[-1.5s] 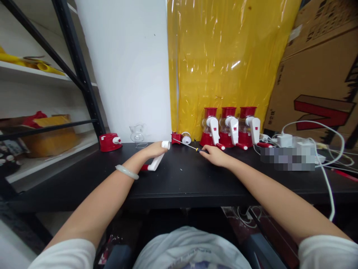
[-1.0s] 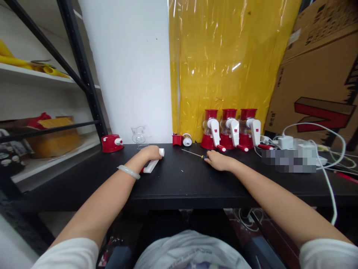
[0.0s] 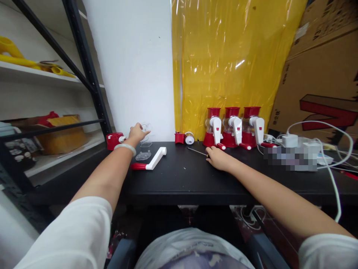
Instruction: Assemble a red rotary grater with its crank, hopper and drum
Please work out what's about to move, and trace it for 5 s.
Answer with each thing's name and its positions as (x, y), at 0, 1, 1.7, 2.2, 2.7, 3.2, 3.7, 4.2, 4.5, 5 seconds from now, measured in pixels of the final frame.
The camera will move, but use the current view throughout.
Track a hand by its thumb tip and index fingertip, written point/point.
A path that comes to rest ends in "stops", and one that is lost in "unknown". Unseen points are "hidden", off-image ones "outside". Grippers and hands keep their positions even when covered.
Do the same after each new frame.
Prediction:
clear plastic grater housing: (145, 134) (176, 144) stops
small clear plastic plate: (143, 155) (143, 155) (143, 155) (145, 156) (156, 123) (166, 125) (175, 132) (175, 133) stops
left hand: (149, 131)/(142, 129) (182, 141)/(170, 136) (154, 147)/(146, 146) (152, 152)/(149, 152) (154, 122)/(151, 123) (166, 128)/(159, 122) (173, 135)/(174, 131) (174, 133)/(174, 131) (174, 134)/(175, 132) (171, 133)/(171, 134)
right hand: (207, 159)/(207, 154) (184, 173)/(186, 168) (186, 166)/(186, 166) (190, 163)/(190, 164) (191, 164)/(187, 167) stops

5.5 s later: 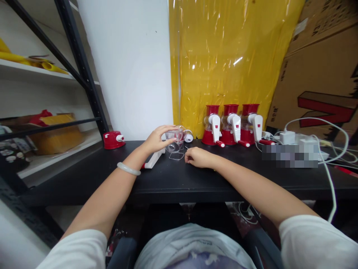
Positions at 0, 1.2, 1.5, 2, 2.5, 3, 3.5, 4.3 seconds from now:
black and yellow screwdriver: hidden hidden hidden hidden (201, 158) (201, 158) (202, 157) (205, 126)
left hand: (176, 140)/(179, 130) (176, 149)/(175, 130) (176, 146)/(175, 131) (177, 144)/(175, 128) (185, 148)/(185, 146) (186, 149)/(187, 150) (175, 137)/(175, 137) (163, 129)/(163, 129)
right hand: (190, 161)/(187, 164) (190, 161)/(187, 164) (190, 161)/(186, 163) (188, 155)/(185, 155) (187, 147)/(189, 142) (186, 149)/(187, 146) (200, 164)/(207, 163) (206, 129)/(209, 126)

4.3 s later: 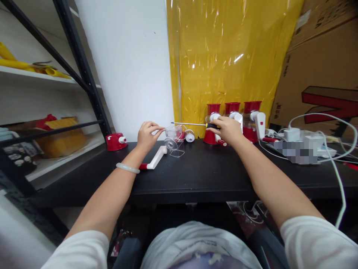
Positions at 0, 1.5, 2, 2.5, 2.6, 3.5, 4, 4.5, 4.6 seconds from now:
black and yellow screwdriver: (206, 125) (203, 128) (203, 129) (203, 130) (203, 129) (218, 119) (218, 118) (212, 124) (211, 125)
clear plastic grater housing: (175, 143) (175, 143) (175, 143) (175, 143) (175, 143) (173, 138) (167, 126) (169, 129) (169, 130)
left hand: (164, 130)/(164, 129) (165, 131)/(165, 130) (165, 130)/(165, 130) (165, 131)/(165, 131) (165, 131)/(165, 131) (180, 146)/(168, 128) (165, 139)/(168, 124) (165, 142)/(173, 128) (165, 142)/(173, 128)
right hand: (207, 129)/(210, 125) (204, 132)/(208, 127) (204, 133)/(207, 128) (204, 133)/(207, 128) (204, 133)/(207, 128) (221, 120)/(222, 117) (222, 120)/(220, 115) (215, 124)/(214, 122) (215, 125)/(213, 121)

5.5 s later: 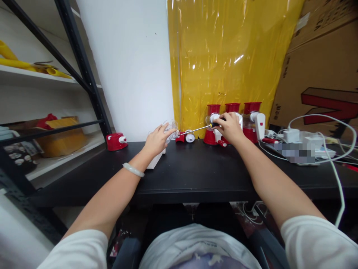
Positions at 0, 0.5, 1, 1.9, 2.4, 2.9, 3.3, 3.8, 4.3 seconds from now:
black and yellow screwdriver: (210, 126) (209, 127) (208, 127) (204, 130) stops
right hand: (213, 127)/(213, 123) (212, 128)/(211, 124) (212, 129)/(210, 124) (211, 127)/(216, 118) (216, 124)/(219, 117) (218, 120)/(218, 122) (216, 121)/(217, 125) (219, 119)/(216, 125) (221, 119)/(217, 123)

